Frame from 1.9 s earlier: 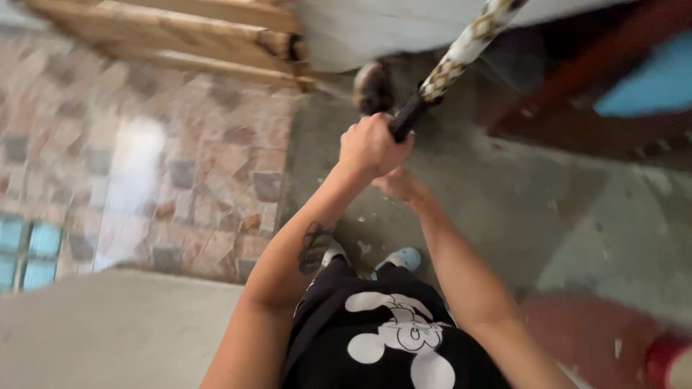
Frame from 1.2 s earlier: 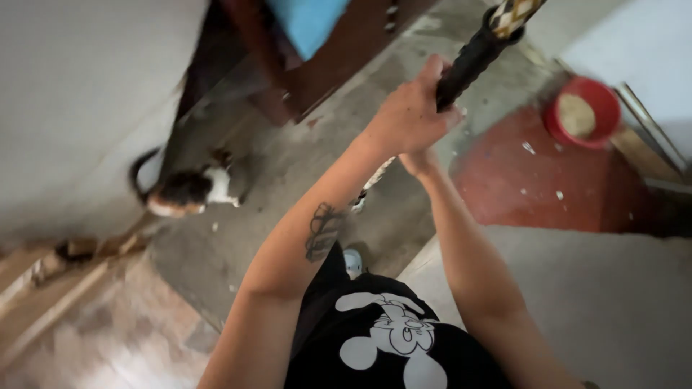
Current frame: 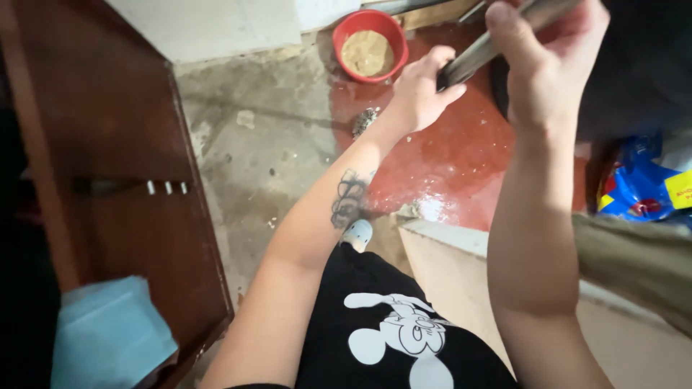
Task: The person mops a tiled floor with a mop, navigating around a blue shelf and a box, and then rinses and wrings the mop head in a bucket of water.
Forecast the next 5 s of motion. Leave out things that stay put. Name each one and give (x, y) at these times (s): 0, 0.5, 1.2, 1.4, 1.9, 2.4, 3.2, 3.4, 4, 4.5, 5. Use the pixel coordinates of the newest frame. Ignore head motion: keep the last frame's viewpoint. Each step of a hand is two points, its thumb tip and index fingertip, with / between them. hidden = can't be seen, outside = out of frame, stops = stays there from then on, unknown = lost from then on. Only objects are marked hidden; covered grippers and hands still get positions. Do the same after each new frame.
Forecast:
string mop with patterned handle: (444, 80) (493, 9) outside outside outside outside outside outside outside outside outside
left hand: (462, 86)/(452, 55) (490, 33)/(494, 24) outside outside outside outside (614, 16)/(597, 23) (667, 32)/(655, 29) outside (671, 158)/(663, 158) (690, 173)/(669, 181)
right hand: (509, 10)/(520, 19) outside outside outside outside outside outside outside outside outside outside

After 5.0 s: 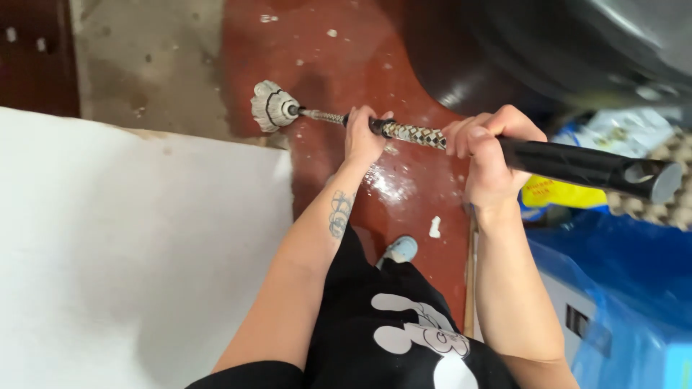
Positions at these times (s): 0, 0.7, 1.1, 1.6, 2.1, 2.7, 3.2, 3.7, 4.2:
string mop with patterned handle: (376, 126) (624, 253) (577, 282) (447, 296) (494, 369) outside outside outside outside
left hand: (393, 115)/(374, 121) (600, 240)/(592, 231) (564, 261)/(561, 258) (447, 271)/(437, 263) (490, 316)/(471, 318) outside outside outside outside
right hand: (478, 130)/(485, 147) outside outside outside outside outside outside outside outside

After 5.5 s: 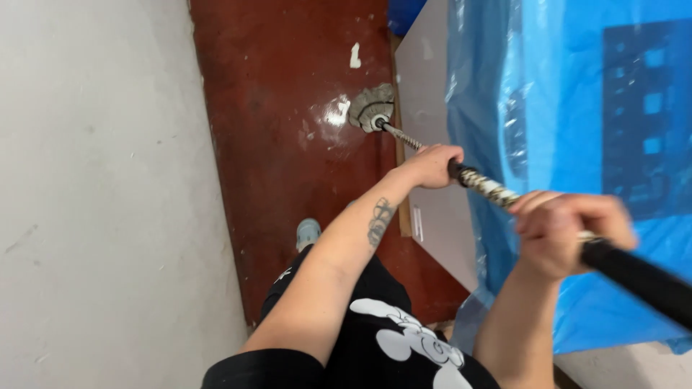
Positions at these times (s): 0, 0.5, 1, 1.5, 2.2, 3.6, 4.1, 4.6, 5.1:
string mop with patterned handle: (454, 169) (337, 192) (310, 205) (466, 241) (360, 257) (487, 349) (362, 376) outside outside
left hand: (460, 179)/(455, 168) (357, 190)/(351, 186) (333, 195)/(323, 185) (471, 211)/(464, 205) (361, 229)/(364, 225) (468, 304)/(476, 295) (357, 328)/(362, 322) (382, 353)/(381, 348) (506, 386)/(515, 382)
right hand: (567, 204)/(558, 207) (430, 223)/(434, 229) (377, 243)/(389, 247) (541, 337)/(554, 329) (461, 311)/(478, 312) outside outside outside outside

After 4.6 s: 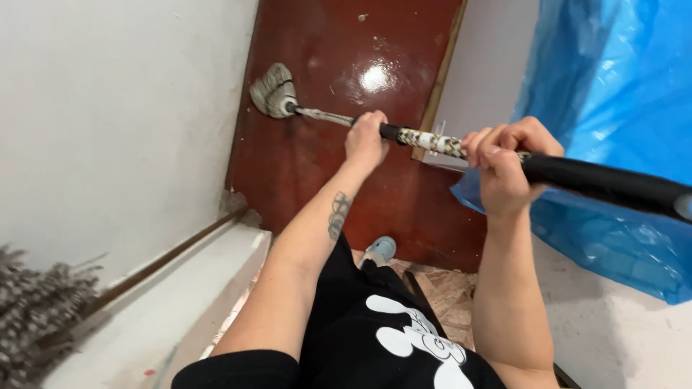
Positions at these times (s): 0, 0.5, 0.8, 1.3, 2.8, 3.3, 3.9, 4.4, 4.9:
string mop with patterned handle: (387, 132) (523, 234) (507, 250) (340, 244) (385, 371) (350, 317) (495, 338) (621, 360) outside
left hand: (381, 138)/(384, 125) (502, 214)/(515, 205) (494, 232)/(499, 224) (349, 224)/(351, 217) (402, 328)/(406, 324) (361, 279)/(362, 278) (477, 295)/(485, 295) (579, 315)/(594, 309) (584, 354)/(599, 352)
right hand: (497, 148)/(506, 154) (665, 297)/(676, 317) (664, 353)/(691, 355) (427, 327)/(440, 326) outside outside outside outside outside

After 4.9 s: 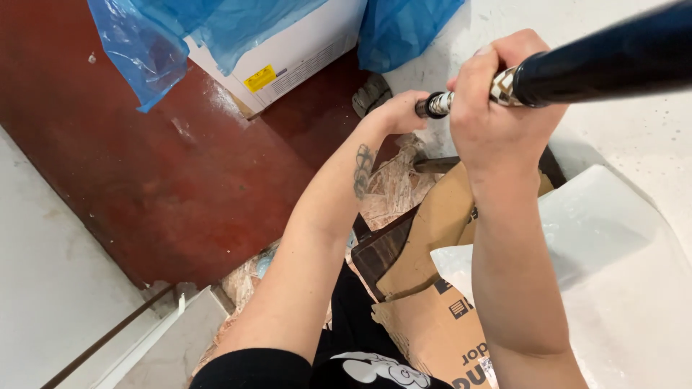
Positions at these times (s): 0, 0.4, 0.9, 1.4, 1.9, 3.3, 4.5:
string mop with patterned handle: (423, 108) (421, 136) (346, 198) (157, 300) outside outside outside
left hand: (423, 126)/(431, 110) (436, 156)/(435, 144) (373, 204)/(370, 196) (213, 275)/(214, 265) (181, 339)/(178, 331) outside outside
right hand: (483, 51)/(479, 68) (501, 56)/(530, 12) (420, 145)/(456, 140) (116, 266)/(117, 264) outside outside outside

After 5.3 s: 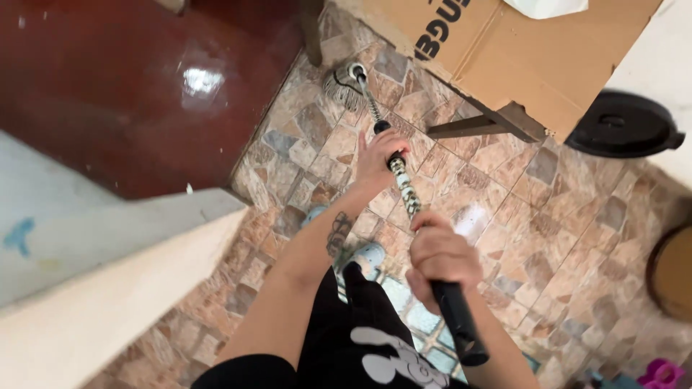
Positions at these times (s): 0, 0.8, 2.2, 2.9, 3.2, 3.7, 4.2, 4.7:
string mop with patterned handle: (395, 160) (384, 107) (455, 157) (476, 298) (436, 308) (499, 293) (549, 329) outside
left hand: (405, 156)/(407, 153) (394, 120)/(397, 107) (450, 171)/(450, 162) (470, 276)/(465, 268) (435, 284)/(426, 277) (511, 273)/(490, 269) (536, 304)/(525, 298) (565, 388)/(550, 374)
right hand: (406, 269)/(421, 277) (363, 163)/(359, 179) (439, 218)/(436, 228) outside (646, 386)/outside outside outside outside

